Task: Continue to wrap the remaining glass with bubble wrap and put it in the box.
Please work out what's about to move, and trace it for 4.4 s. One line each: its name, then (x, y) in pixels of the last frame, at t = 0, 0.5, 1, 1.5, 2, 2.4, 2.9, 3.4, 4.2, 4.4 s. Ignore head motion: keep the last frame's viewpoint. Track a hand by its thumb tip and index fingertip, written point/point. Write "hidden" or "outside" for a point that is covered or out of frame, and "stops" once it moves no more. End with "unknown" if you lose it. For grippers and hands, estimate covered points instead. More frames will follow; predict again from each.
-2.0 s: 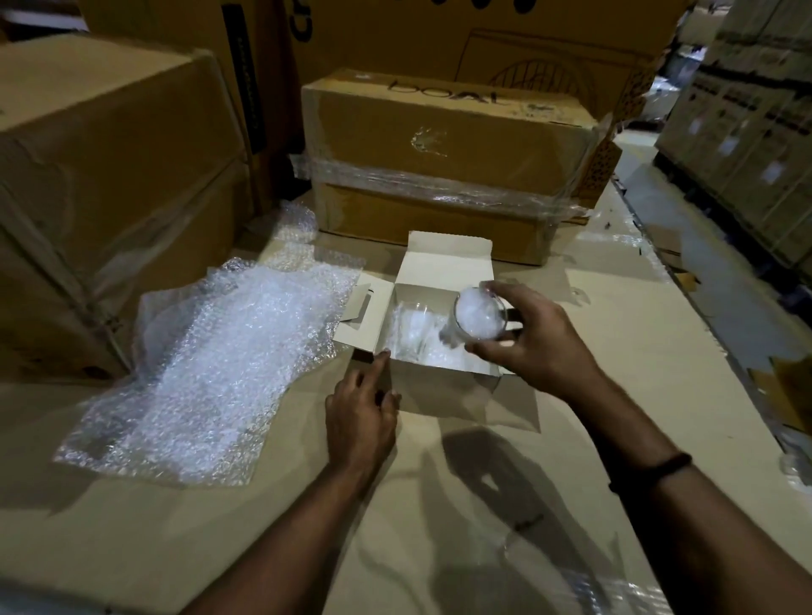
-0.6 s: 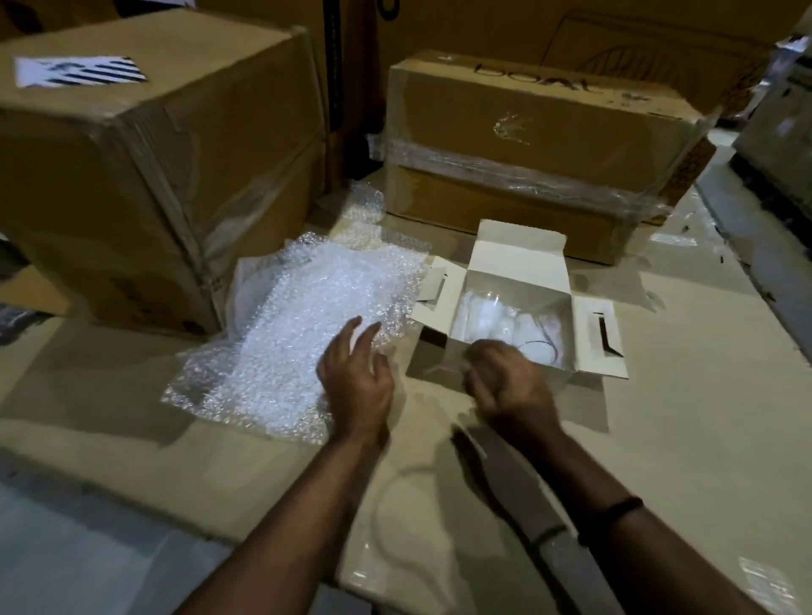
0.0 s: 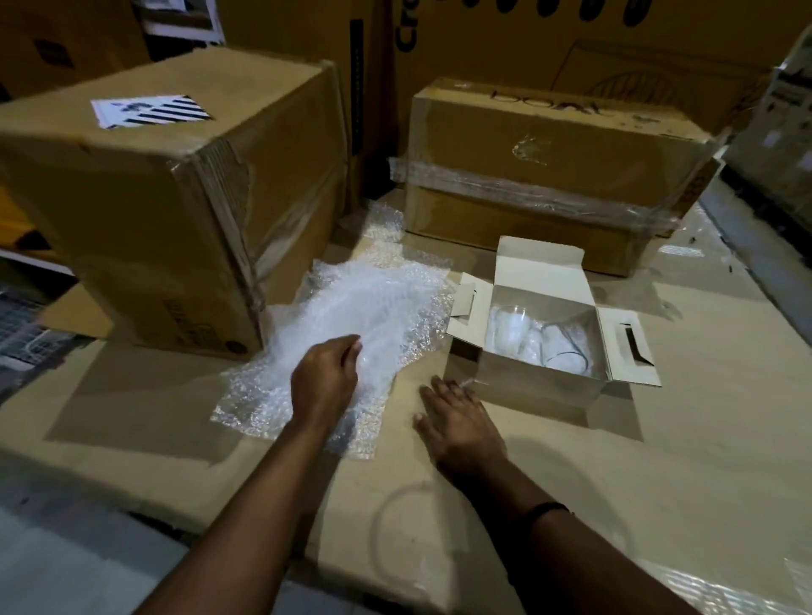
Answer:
bubble wrap sheet: (362, 323) (371, 335) (433, 380) (508, 451) (512, 481) (540, 500) (547, 499) (576, 450) (540, 473) (536, 483)
left hand: (355, 341)/(356, 340) (363, 395)/(358, 364) (357, 383)/(333, 348) (457, 447)/(462, 410) (495, 427)/(464, 425) (457, 431)/(447, 450) (496, 464)/(488, 436) (506, 388)/(505, 391) (441, 442)/(475, 439) (442, 429)/(462, 422)
right hand: (417, 415)/(421, 387) (396, 392)/(411, 368) (471, 373)/(471, 367) (597, 441)/(603, 420) (547, 461)/(582, 423) (592, 463)/(625, 426) (617, 492)/(601, 454) (668, 428)/(683, 436) (630, 479)/(622, 475) (658, 507)/(606, 492)

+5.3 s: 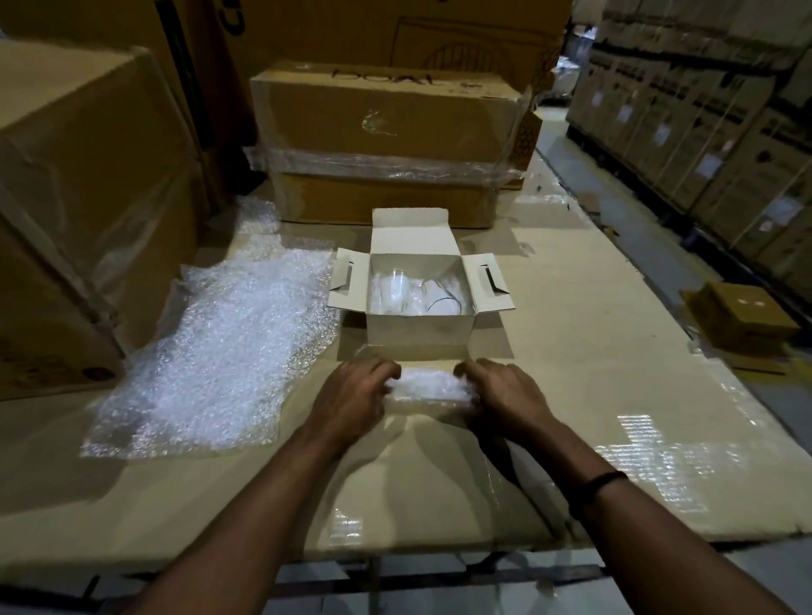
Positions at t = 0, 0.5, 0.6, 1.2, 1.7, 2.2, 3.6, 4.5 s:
bubble wrap sheet: (429, 387) (426, 384) (425, 385) (423, 387) (416, 251) (413, 262) (415, 274) (415, 274)
left hand: (374, 400)/(394, 383) (383, 382)/(385, 379) (389, 387)/(396, 368) (379, 382)/(395, 376) (373, 252)/(380, 251) (385, 257)/(397, 242) (303, 295)/(307, 283) (266, 328)/(272, 329)
right hand: (459, 402)/(461, 375) (463, 398)/(466, 396) (461, 394)/(464, 388) (463, 391)/(453, 377) (455, 255)/(451, 250) (449, 261)/(431, 255) (410, 276)/(409, 266) (337, 376)/(339, 367)

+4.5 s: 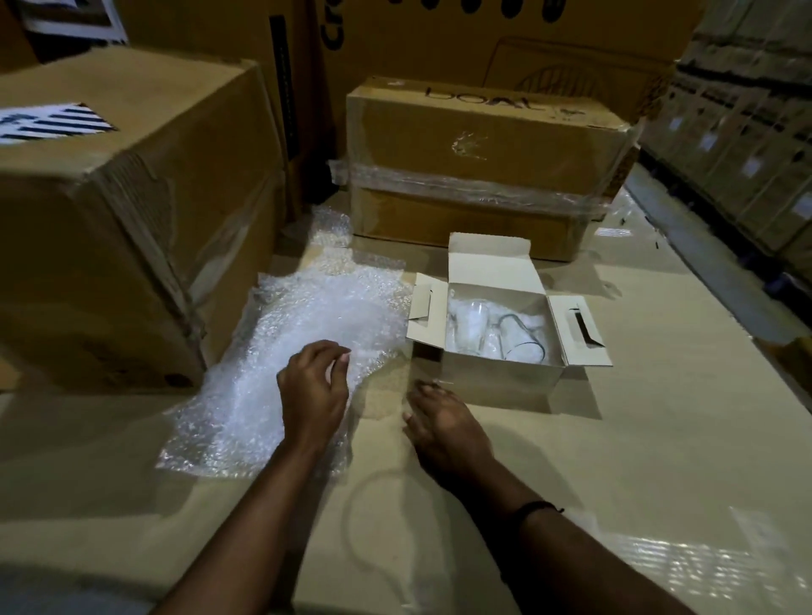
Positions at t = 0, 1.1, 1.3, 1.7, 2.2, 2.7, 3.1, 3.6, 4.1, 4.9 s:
bubble wrap sheet: (324, 332) (500, 466) (526, 478) (483, 468) (488, 479) (499, 474) (500, 460) (485, 465) (500, 470) (516, 339)
left hand: (344, 357)/(347, 356) (531, 491)/(520, 434) (504, 445)/(500, 413) (423, 432)/(425, 407) (457, 448)/(443, 431) (463, 440)/(454, 382) (438, 442)/(458, 433) (469, 466)/(461, 461) (469, 484)/(467, 430) (450, 337)/(472, 333)
right hand: (408, 415)/(407, 403) (596, 435)/(585, 411) (604, 446)/(590, 412) (492, 551)/(468, 477) (529, 524)/(505, 454) (536, 474)/(550, 468) (566, 470)/(557, 460) (505, 487)/(503, 435) (545, 482)/(545, 438) (576, 347)/(561, 336)

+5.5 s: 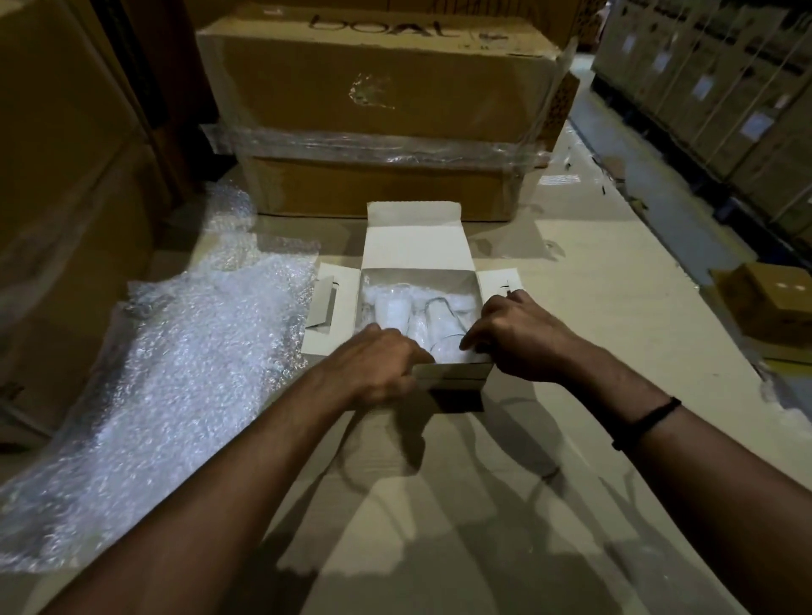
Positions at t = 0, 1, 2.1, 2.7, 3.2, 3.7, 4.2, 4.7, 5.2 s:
bubble wrap sheet: (447, 354) (422, 360) hidden hidden hidden hidden hidden hidden hidden
large bubble wrap sheet: hidden hidden (183, 376) (186, 380) (195, 418) (364, 436) (454, 486) (469, 494) (479, 494)
left hand: (424, 370)/(435, 367) (369, 386)/(389, 359) (261, 389)/(239, 379) (210, 424)/(224, 413) (209, 512)/(223, 501) (318, 523)/(351, 493) (464, 567)/(449, 522) (419, 485)/(407, 442) (367, 453)/(316, 416)
right hand: (489, 344)/(459, 339) (486, 356)/(452, 363) (306, 447)/(316, 404) (295, 407)/(312, 429) (235, 376)/(223, 351) (468, 402)/(455, 385) (579, 484)/(600, 445) (628, 449)/(626, 458) (669, 448)/(637, 422)

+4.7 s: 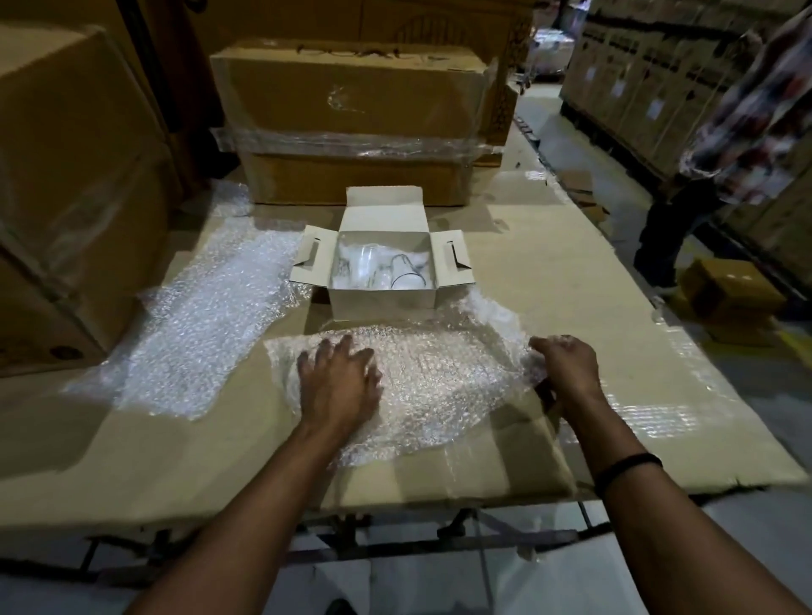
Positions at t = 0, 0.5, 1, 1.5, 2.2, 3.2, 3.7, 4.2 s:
large bubble wrap sheet: (419, 380) (425, 377) (405, 374) (354, 374) (319, 379) (350, 389) (320, 396) (311, 393)
left hand: (379, 371)/(372, 347) (341, 350)/(302, 328) (323, 351)/(298, 318) (323, 364)/(327, 357) (279, 331)/(261, 292) (338, 391)/(347, 358) (295, 351)/(303, 338) (281, 358)/(289, 334)
right hand: (532, 338)/(533, 348) (553, 326)/(538, 319) (531, 335)/(522, 329) (390, 320)/(391, 333) (336, 385)/(358, 347) (404, 343)/(408, 333) (319, 345)/(322, 317) (298, 385)/(320, 350)

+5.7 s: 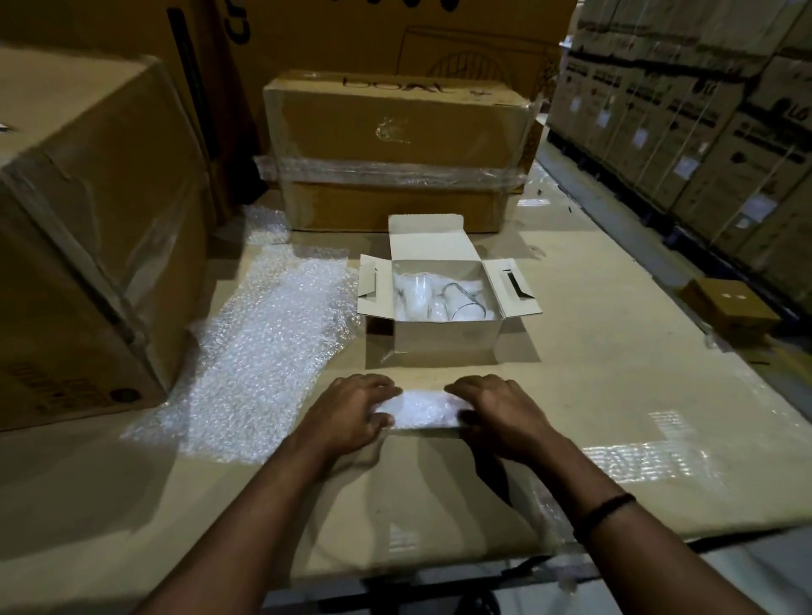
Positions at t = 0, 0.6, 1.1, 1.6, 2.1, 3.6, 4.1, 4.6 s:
large bubble wrap sheet: (422, 410) (475, 320) (486, 288) (489, 299) (485, 296) (476, 293) stops
left hand: (393, 417)/(399, 391) (427, 351)/(447, 326) (463, 315)/(483, 301) (497, 314)/(490, 327) (499, 328)/(477, 316) (504, 310)/(458, 325) (327, 344)/(322, 332) (338, 348)/(324, 339)
right hand: (461, 421)/(450, 396) (534, 302)/(507, 298) (494, 258)/(478, 258) (478, 285)/(470, 284) (483, 296)/(481, 290) (490, 314)/(491, 298) (433, 316)/(425, 307) (372, 397)/(370, 374)

